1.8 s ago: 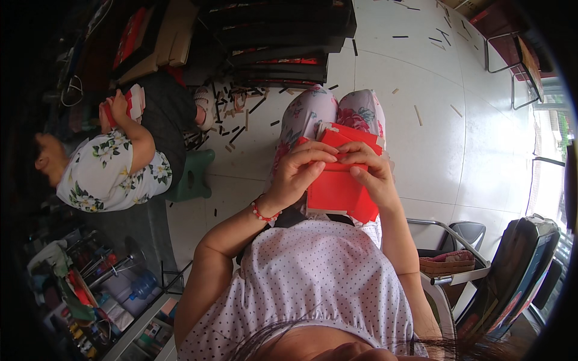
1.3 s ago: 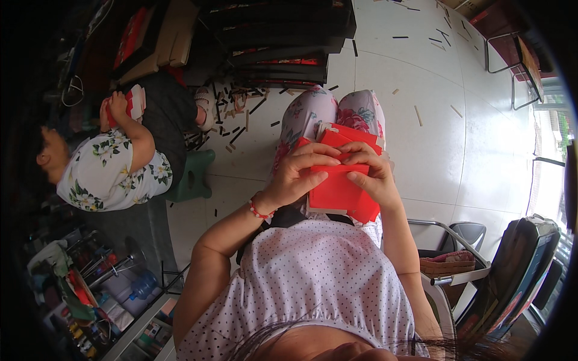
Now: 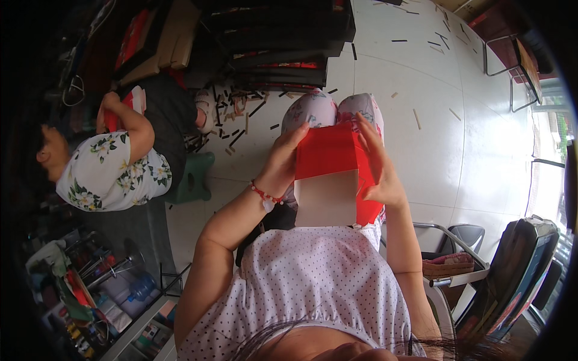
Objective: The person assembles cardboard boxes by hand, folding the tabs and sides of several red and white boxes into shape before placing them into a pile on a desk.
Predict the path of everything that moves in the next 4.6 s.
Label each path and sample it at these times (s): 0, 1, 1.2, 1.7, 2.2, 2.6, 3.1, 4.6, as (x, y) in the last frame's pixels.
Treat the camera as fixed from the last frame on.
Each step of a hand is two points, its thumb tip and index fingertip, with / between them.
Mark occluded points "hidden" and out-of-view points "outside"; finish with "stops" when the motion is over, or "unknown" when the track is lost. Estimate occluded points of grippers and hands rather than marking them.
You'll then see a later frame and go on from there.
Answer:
red and white cardboard box: (327, 171) (340, 164) (339, 166) (338, 163) (343, 156) (343, 156) (340, 155) (340, 160)
left hand: (304, 123)/(325, 130) (323, 163)/(330, 131) (317, 160)/(328, 134) (320, 155)/(324, 131) (330, 165)/(327, 131) (332, 164)/(328, 133) (325, 157)/(321, 127) (329, 166)/(329, 138)
right hand: (361, 196)/(360, 122) (359, 171)/(355, 127) (360, 171)/(354, 127) (353, 200)/(364, 126) (352, 158)/(358, 137) (350, 160)/(364, 125) (344, 164)/(364, 129) (351, 157)/(352, 149)

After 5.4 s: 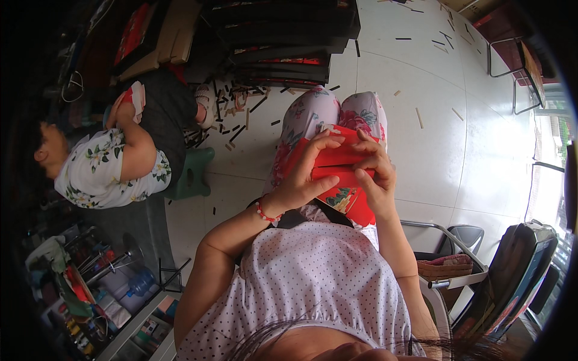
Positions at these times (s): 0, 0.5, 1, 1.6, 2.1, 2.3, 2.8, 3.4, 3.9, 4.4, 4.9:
red and white cardboard box: (342, 170) (341, 168) (341, 162) (339, 160) (334, 140) (330, 136) (288, 108) hidden hidden hidden hidden
red and white cardboard box: (342, 194) (342, 194) (342, 194) (342, 194) (342, 194) (342, 194) (342, 194) (342, 194) (342, 194) (336, 173) (344, 173)
left hand: (339, 182)/(338, 143) (333, 174)/(341, 149) (325, 161)/(323, 154) (318, 148)/(317, 140) (332, 158)/(316, 112) (323, 146)/(312, 107) (267, 63)/(283, 70) unknown
right hand: (354, 172)/(356, 171) (355, 165)/(359, 161) (354, 163)/(361, 152) (344, 164)/(352, 143) (346, 152)/(354, 121) (337, 152)/(349, 119) (362, 125)/(353, 111) (375, 138)/(366, 128) (384, 166)/(389, 153) (365, 191)/(378, 159) (397, 172)/(397, 159)

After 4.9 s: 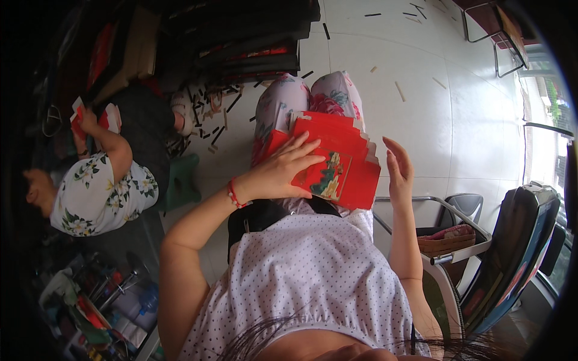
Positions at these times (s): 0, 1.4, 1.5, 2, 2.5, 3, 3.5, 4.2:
red and white cardboard box: (329, 168) (304, 144) (304, 144) (316, 163) (342, 191) (318, 166) (305, 154) (299, 168)
left hand: (306, 191)/(322, 159) (291, 155)/(286, 139) (296, 158)/(287, 131) (323, 191)/(298, 127) (325, 187)/(322, 149) (305, 196)/(317, 174) (301, 168)/(284, 122) (300, 168)/(283, 152)
right hand: (388, 153)/(386, 139) (325, 135)/(340, 129) (326, 136)/(341, 133) (331, 141)/(348, 142) (355, 138)/(369, 122) (327, 146)/(349, 109) (325, 154)/(346, 109) (319, 162)/(330, 149)

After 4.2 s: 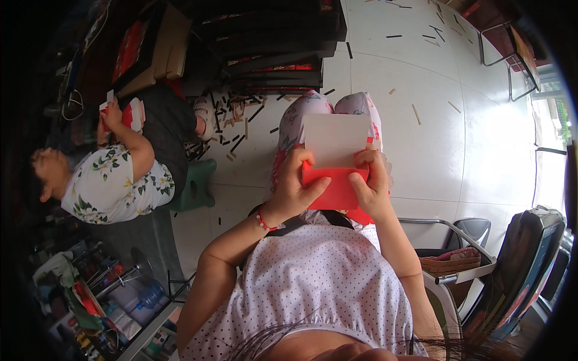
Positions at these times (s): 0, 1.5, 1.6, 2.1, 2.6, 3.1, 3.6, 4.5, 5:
red and white cardboard box: (335, 174) (338, 184) (339, 185) (335, 187) (333, 186) (335, 184) (339, 190) stops
left hand: (327, 179)/(313, 163) (328, 183)/(319, 162) (329, 185)/(320, 163) (329, 176)/(327, 161) (322, 167)/(329, 161) (316, 161)/(329, 154) (323, 170)/(334, 165) stops
right hand: (346, 174)/(356, 163) (355, 180)/(351, 162) (350, 178)/(350, 160) (343, 174)/(345, 160) (348, 166)/(343, 161) (356, 154)/(345, 153) (353, 168)/(347, 163) (349, 183)/(346, 169) (352, 172)/(344, 165)

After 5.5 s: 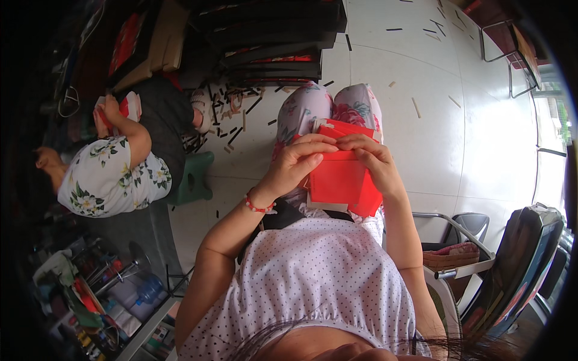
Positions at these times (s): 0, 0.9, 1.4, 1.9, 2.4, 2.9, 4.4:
left hand: (319, 157)/(334, 152) (314, 159)/(332, 152) (317, 162)/(336, 155) (322, 179)/(341, 163) (324, 177)/(339, 163) (326, 153)/(337, 145) (332, 168)/(324, 134)
right hand: (357, 152)/(343, 147) (355, 155)/(343, 150) (358, 161)/(347, 155) (350, 179)/(347, 164) (349, 174)/(346, 163) (357, 155)/(353, 136) (350, 170)/(362, 132)

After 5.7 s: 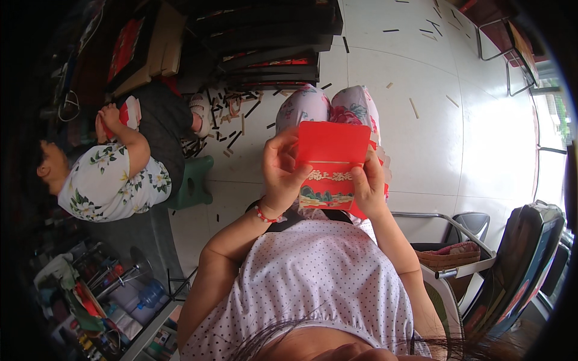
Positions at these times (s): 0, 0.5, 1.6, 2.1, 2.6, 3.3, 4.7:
red and white cardboard box: (331, 168) (329, 168) (333, 184) (330, 186) (326, 185) (325, 185) (326, 178)
left hand: (312, 164)/(299, 136) (319, 170)/(312, 164) (326, 198)/(320, 168) (326, 189)/(324, 181) (317, 189)/(312, 163) (316, 187)/(312, 158) (318, 178)/(322, 163)
right hand: (350, 167)/(346, 156) (347, 171)/(346, 161) (343, 186)/(351, 168) (338, 190)/(344, 182) (341, 184)/(343, 179) (344, 179)/(345, 174) (347, 166)/(344, 157)

